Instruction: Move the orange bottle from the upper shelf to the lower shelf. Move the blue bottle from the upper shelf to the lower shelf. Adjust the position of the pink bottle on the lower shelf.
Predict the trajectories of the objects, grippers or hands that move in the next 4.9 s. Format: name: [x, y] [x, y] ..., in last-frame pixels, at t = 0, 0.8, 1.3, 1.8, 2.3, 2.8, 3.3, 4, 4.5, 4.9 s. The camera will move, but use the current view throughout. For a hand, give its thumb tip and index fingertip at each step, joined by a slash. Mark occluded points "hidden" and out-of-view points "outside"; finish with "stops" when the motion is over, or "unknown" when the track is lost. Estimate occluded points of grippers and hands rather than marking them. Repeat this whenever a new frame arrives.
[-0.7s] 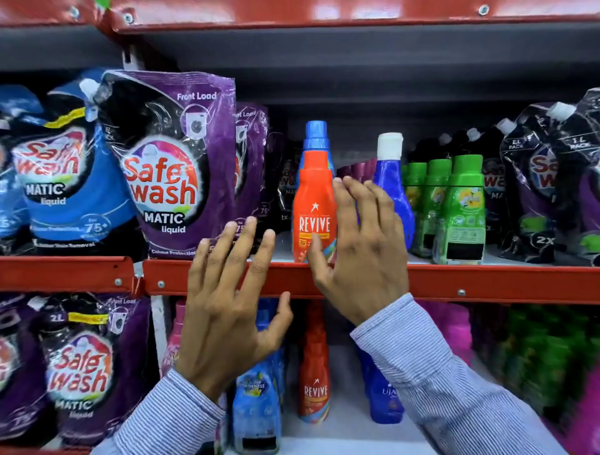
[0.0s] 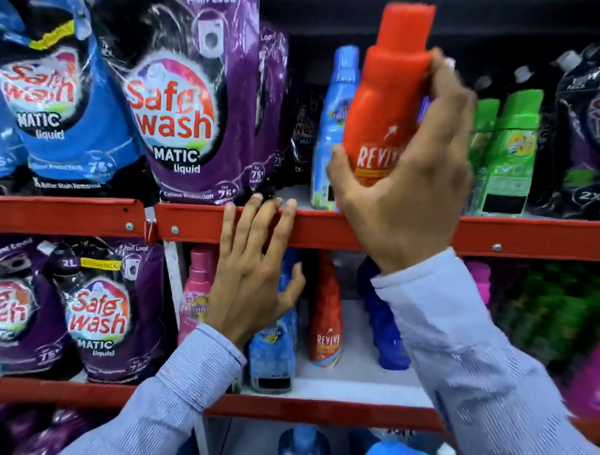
orange Revive bottle: [386, 99] [330, 346] [330, 352] stops
blue Ujala bottle with white cap: [427, 105] [427, 105] [427, 105] [427, 105] [463, 123] [556, 223] [425, 343] [415, 351] stops
pink Vanish bottle: [587, 387] [587, 387] [587, 387] [587, 387] [587, 387] [587, 387] [587, 387] [587, 387] outside outside
left hand: [295, 260]/[284, 200] [296, 258]/[281, 198] [296, 259]/[282, 198] [353, 254]/[342, 190] [357, 253]/[345, 192] [359, 251]/[343, 194] [359, 246]/[338, 193] [369, 248]/[342, 193] [492, 448]/[483, 402] outside/[460, 409]
right hand: [347, 141]/[439, 68] [310, 364]/[344, 327] [336, 334]/[359, 300] [396, 192]/[431, 128] [393, 162]/[440, 83] [472, 255]/[589, 186] [394, 365]/[434, 324] [398, 366]/[439, 326] [574, 383]/outside [579, 379]/outside

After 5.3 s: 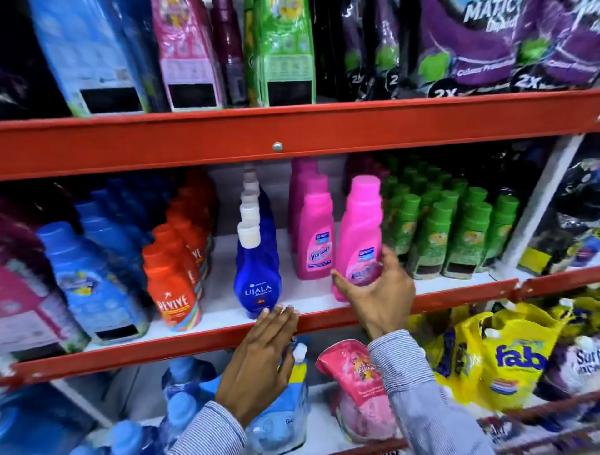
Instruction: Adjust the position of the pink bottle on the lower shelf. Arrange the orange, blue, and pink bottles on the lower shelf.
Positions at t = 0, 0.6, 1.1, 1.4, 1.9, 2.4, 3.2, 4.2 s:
pink Vanish bottle: [359, 239] [326, 249] stops
left hand: [293, 350]/[296, 316] [284, 356]/[289, 315] [147, 345]/[143, 310] [153, 330]/[143, 295] [148, 326]/[144, 292] [204, 330]/[205, 297] [237, 315]/[239, 284] [320, 315]/[303, 276]
right hand: [332, 273]/[373, 248] [298, 284]/[347, 254] [204, 316]/[202, 288] [191, 319]/[193, 288] [197, 325]/[181, 297] [272, 314]/[270, 290] [285, 306]/[281, 274] [353, 296]/[344, 270]

